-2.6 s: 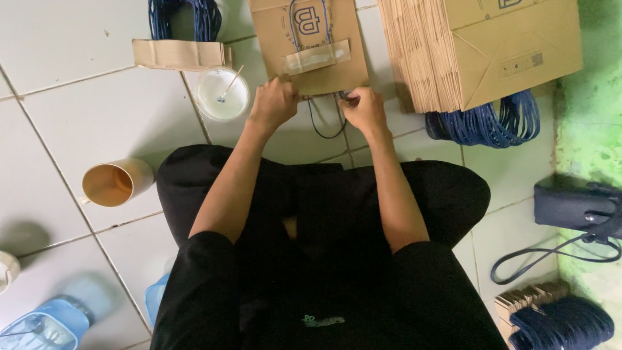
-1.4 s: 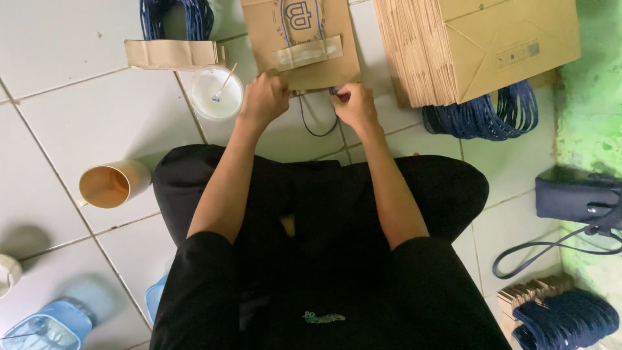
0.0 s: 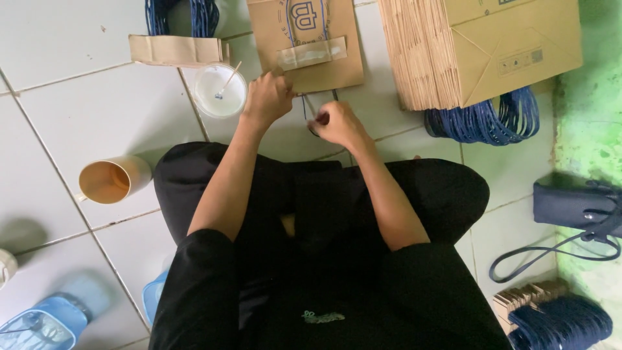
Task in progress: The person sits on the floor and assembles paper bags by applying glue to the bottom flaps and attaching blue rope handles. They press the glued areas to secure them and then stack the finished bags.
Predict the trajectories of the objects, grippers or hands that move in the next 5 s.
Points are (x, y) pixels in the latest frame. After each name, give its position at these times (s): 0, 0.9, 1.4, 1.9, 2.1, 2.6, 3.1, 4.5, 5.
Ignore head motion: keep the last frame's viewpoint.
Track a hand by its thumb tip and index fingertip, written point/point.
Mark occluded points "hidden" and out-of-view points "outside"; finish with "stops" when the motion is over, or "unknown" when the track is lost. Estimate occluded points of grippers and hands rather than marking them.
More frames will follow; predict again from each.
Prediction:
blue rope handle with paper strip: (319, 109) (325, 106) (325, 110) (316, 151) stops
left hand: (290, 91)/(286, 97) (288, 90)/(286, 95) (291, 92)/(288, 94) (297, 89)/(289, 84) (291, 84)/(293, 73) (285, 113)/(292, 93) (292, 103)/(293, 85) (296, 113)/(309, 89) (288, 111)/(303, 86)
right hand: (313, 125)/(317, 125) (310, 133)/(317, 132) (337, 102)/(341, 97) (316, 105)/(303, 90) (308, 105)/(299, 85) (304, 111)/(293, 92) (308, 110)/(297, 89) (310, 92)/(298, 72) (347, 98)/(344, 80)

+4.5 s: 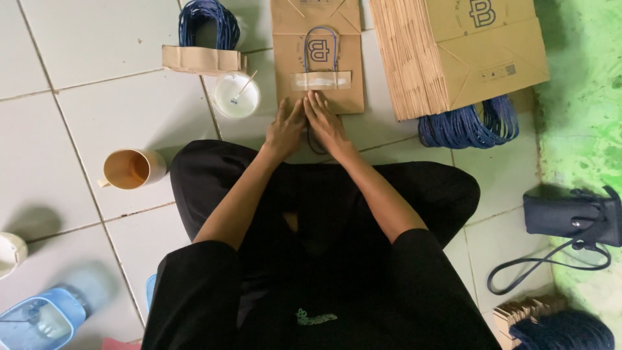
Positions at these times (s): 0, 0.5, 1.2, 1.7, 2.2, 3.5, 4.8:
brown paper bag with logo: (318, 52) (318, 52) (318, 52) (318, 52) (325, 63) (350, 65) (339, 45)
blue rope handle with paper strip: (321, 61) (321, 61) (321, 61) (321, 61) (327, 74) (405, 93) (454, 77)
left hand: (301, 136)/(313, 114) (293, 133)/(308, 111) (319, 133)/(321, 119) (324, 123)/(305, 76) (318, 105)/(311, 76) (334, 110)/(344, 90) (326, 100)/(328, 97)
right hand: (314, 116)/(304, 98) (348, 122)/(345, 107) (331, 107)/(328, 87) (337, 116)/(353, 77) (353, 113)/(360, 108) (416, 94)/(412, 91) (448, 91)/(448, 79)

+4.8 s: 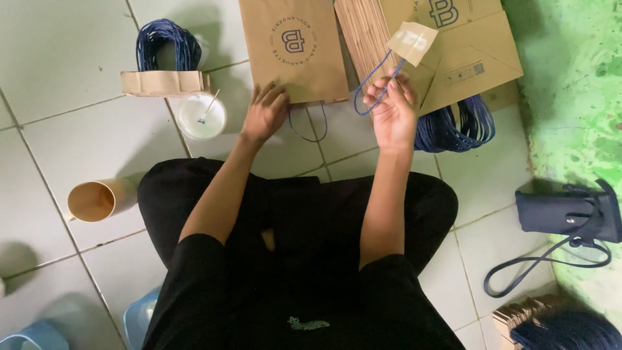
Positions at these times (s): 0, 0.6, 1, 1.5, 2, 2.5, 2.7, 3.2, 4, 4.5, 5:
brown paper bag with logo: (294, 45) (282, 54) (280, 54) (281, 56) (285, 59) (283, 59) (283, 58) (285, 58) (285, 61) stops
blue rope handle with paper strip: (394, 68) (324, 186) (291, 148) (304, 126) (295, 124) (302, 124) (305, 132) stops
left hand: (288, 101)/(289, 98) (259, 76)/(255, 73) (259, 79)/(260, 81) (258, 82)/(267, 89) (273, 97)/(272, 101) (270, 103)/(271, 103) (268, 103)/(269, 102) (271, 105)/(271, 100) (271, 110)/(271, 102) (272, 107)/(271, 101) (268, 105)/(269, 105)
right hand: (393, 82)/(391, 71) (337, 193)/(335, 185) (304, 150)/(299, 150) (316, 131)/(324, 146) (285, 129)/(285, 127) (286, 136)/(291, 132) (314, 139)/(316, 137) (315, 118)/(316, 119) stops

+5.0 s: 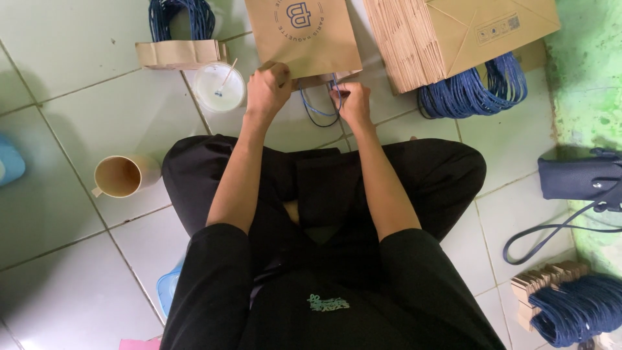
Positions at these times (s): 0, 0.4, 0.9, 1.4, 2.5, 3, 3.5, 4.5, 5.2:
brown paper bag with logo: (302, 32) (302, 30) (301, 28) (297, 29) (274, 24) (276, 28) (283, 30) (289, 37) (290, 36)
blue rope handle with paper strip: (323, 105) (322, 105) (321, 105) (308, 104) (308, 104) (308, 104) (308, 104) (314, 109) (315, 108)
left hand: (285, 78)/(286, 77) (283, 83)/(288, 78) (308, 95)/(308, 101) (282, 90)/(286, 65) (278, 90)/(269, 70) (267, 80)/(271, 72) (264, 85)/(278, 64) (296, 86)/(293, 77) (301, 89)/(296, 72)
right hand: (330, 91)/(333, 89) (340, 91)/(336, 87) (334, 95)/(333, 85) (320, 85)/(315, 76) (305, 85)/(294, 67) (335, 55)/(323, 43) (324, 80)/(305, 61) (325, 94)/(325, 96) (324, 94)/(326, 96)

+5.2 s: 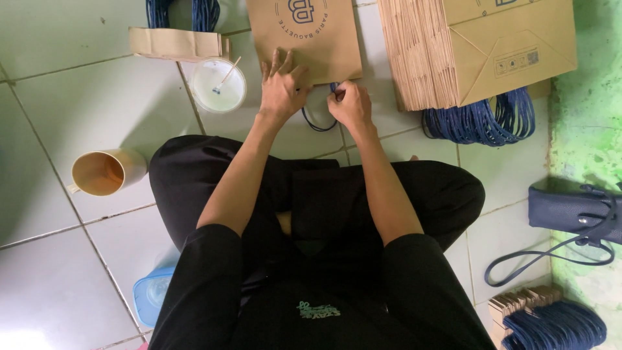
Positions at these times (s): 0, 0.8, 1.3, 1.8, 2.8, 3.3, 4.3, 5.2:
brown paper bag with logo: (304, 33) (307, 36) (308, 35) (309, 34) (327, 23) stops
left hand: (309, 89)/(306, 70) (284, 92)/(298, 68) (280, 89)/(298, 73) (281, 89)/(298, 76) (317, 103)/(322, 77) (322, 97)/(331, 67) (315, 86)/(326, 59) (320, 109)/(327, 72)
right hand: (333, 96)/(334, 99) (333, 94)/(335, 94) (334, 97)/(335, 98) (336, 97)/(336, 99) (320, 108)/(326, 82) (322, 96)/(334, 71) (334, 92)/(326, 74) (333, 87)/(325, 69)

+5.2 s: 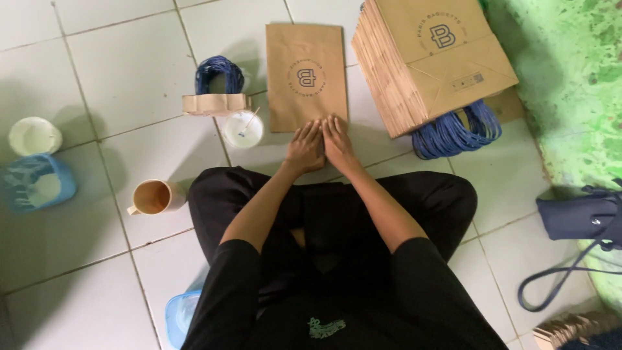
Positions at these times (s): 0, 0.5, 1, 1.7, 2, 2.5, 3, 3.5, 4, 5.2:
brown paper bag with logo: (306, 77) (306, 77) (294, 82) (296, 82) (291, 86) (294, 90) (357, 143) (406, 121) (443, 31) (438, 36)
left hand: (321, 155)/(324, 126) (297, 140)/(297, 120) (299, 147)/(299, 126) (291, 150)/(297, 131) (287, 149)/(295, 137) (288, 147)/(286, 139) (207, 119)/(259, 87) (370, 162)/(371, 144) (422, 56)/(400, 36) (424, 113)/(429, 78)
right hand: (329, 137)/(322, 124) (331, 146)/(324, 124) (311, 143)/(307, 121) (322, 136)/(315, 125) (324, 122)/(336, 111) (321, 131)/(325, 114) (442, 76)/(431, 92) (482, 61)/(466, 76) (486, 61)/(509, 27) (500, 83)/(515, 62)

